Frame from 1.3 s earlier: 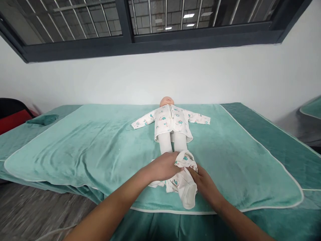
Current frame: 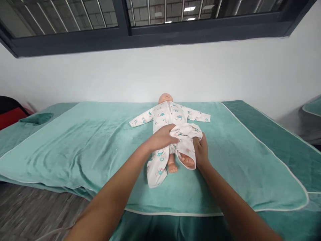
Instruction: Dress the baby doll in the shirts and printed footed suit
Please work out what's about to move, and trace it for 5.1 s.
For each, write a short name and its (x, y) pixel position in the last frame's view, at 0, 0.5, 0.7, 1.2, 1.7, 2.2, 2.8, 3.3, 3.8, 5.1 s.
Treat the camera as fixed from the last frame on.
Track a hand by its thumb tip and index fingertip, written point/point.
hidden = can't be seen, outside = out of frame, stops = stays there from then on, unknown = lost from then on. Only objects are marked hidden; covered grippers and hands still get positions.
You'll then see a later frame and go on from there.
white printed baby pants: (178, 146) (177, 142) (174, 143) (165, 149) (164, 149) (167, 152) (169, 148) (168, 150) (173, 161) (171, 172)
left hand: (180, 140)/(182, 133) (175, 132)/(175, 128) (176, 133)/(173, 130) (169, 128)/(166, 130) (168, 119)/(165, 122) (166, 129)/(169, 127) (169, 133)/(171, 130) (163, 130)/(170, 132) (169, 157)/(168, 152) (162, 164)/(165, 161)
right hand: (194, 134)/(192, 132) (189, 127)/(189, 127) (186, 131)/(188, 131) (167, 136)/(167, 134) (168, 141)/(167, 137) (164, 130)/(162, 126) (166, 129)/(162, 127) (166, 135)/(162, 134) (166, 149)/(170, 149) (170, 157)/(171, 155)

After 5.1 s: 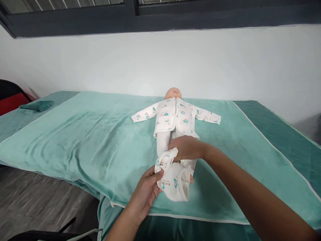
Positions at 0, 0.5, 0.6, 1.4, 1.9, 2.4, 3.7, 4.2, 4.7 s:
white printed baby pants: (174, 175) (173, 174) (173, 174) (172, 169) (167, 158) (168, 151) (174, 153) stops
white printed baby shirt: (175, 116) (175, 116) (175, 116) (175, 116) (175, 116) (175, 116) (176, 109) (176, 117) (177, 104)
left hand: (166, 168)/(168, 164) (163, 166)/(164, 167) (163, 168)/(163, 171) (157, 158)/(156, 154) (153, 138)/(154, 135) (154, 128)/(155, 125) (170, 123)/(171, 122) (136, 121)/(136, 123) (156, 134)/(158, 136)
right hand: (174, 159)/(175, 156) (170, 158)/(175, 156) (170, 158)/(174, 156) (168, 158)/(175, 154) (170, 144)/(175, 146) (172, 137)/(173, 140) (179, 122)/(181, 127) (224, 131)/(224, 129) (186, 139)/(188, 142)

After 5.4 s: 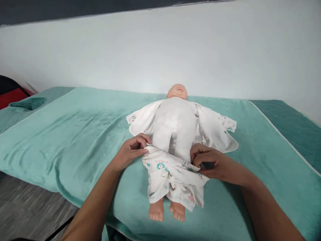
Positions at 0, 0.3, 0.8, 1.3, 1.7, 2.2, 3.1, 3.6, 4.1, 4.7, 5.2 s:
white printed baby pants: (174, 176) (175, 167) (173, 155) (178, 150) (177, 153) (175, 154) (177, 154) (177, 154) (174, 154) (177, 155) (178, 156)
left hand: (149, 151)/(146, 149) (144, 141)/(140, 140) (151, 116)/(145, 119) (161, 114)/(159, 112) (164, 118)/(158, 123) (160, 115)/(159, 118) (165, 116)/(166, 121) (163, 118)/(166, 119) (160, 117)/(162, 116) (159, 117)/(157, 116) (165, 116)/(166, 112)
right hand: (196, 172)/(199, 174) (195, 141)/(199, 146) (201, 130)/(202, 136) (201, 115)/(203, 120) (194, 118)/(197, 123) (195, 133)/(198, 129) (191, 125)/(194, 123) (192, 125)/(192, 118) (191, 129)/(189, 122) (199, 124)/(194, 121) (200, 122)/(196, 116)

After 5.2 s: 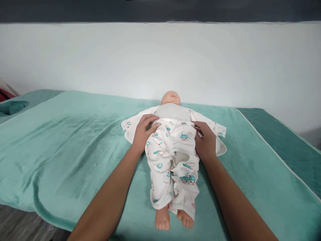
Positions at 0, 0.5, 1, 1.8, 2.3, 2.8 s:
white printed baby pants: (172, 163) (172, 164) (172, 158) (172, 155) (173, 156) (173, 158)
left hand: (159, 123)/(160, 119) (159, 122)/(161, 121) (158, 111)/(158, 112) (161, 105)/(156, 109) (161, 106)/(158, 108) (159, 108)/(162, 108)
right hand: (193, 129)/(189, 123) (189, 127)/(190, 128) (185, 115)/(187, 118) (183, 109)/(184, 113) (181, 108)/(176, 107) (183, 114)/(177, 109)

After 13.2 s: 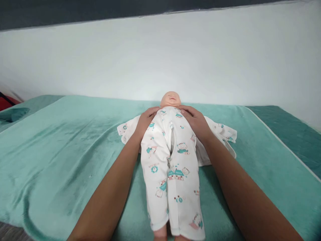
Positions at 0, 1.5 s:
white printed baby pants: (171, 166) (162, 182)
left hand: (158, 113)/(162, 110) (123, 238)/(127, 237)
right hand: (181, 110)/(177, 108) outside

